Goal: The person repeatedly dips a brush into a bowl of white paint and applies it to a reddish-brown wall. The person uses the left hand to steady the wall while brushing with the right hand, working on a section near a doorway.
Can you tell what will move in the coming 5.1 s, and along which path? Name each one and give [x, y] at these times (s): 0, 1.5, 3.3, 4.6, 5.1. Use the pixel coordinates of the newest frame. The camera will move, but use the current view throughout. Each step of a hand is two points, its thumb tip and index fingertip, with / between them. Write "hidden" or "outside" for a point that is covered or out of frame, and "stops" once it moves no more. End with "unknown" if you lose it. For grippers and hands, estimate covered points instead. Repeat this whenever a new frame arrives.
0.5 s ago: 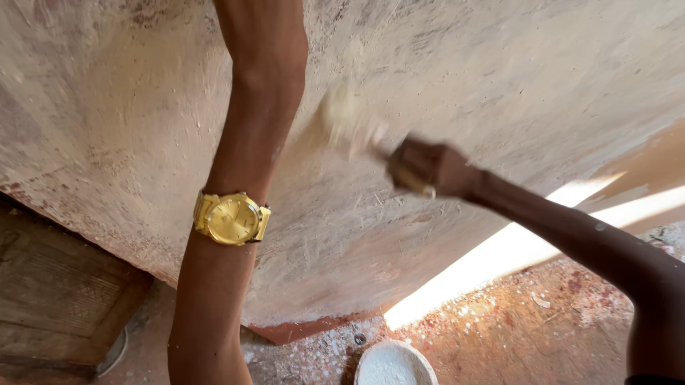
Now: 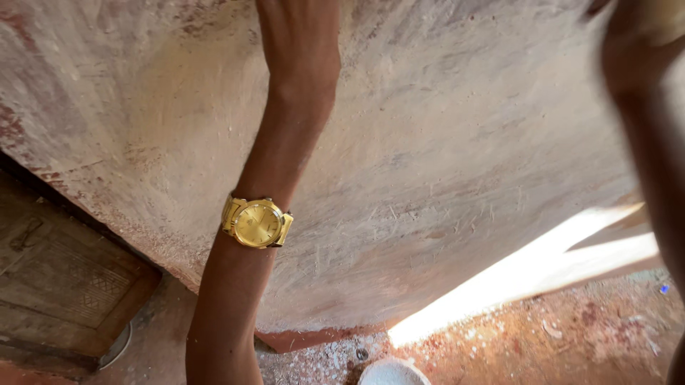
wooden-handled paintbrush: [664, 19] hidden [458, 143] outside outside
left hand: [301, 28]/[300, 6] [295, 31]/[298, 29] [303, 69]/[303, 38] outside outside
right hand: [546, 30]/[560, 11] [618, 43]/[625, 33] [459, 177]/[466, 167] outside outside

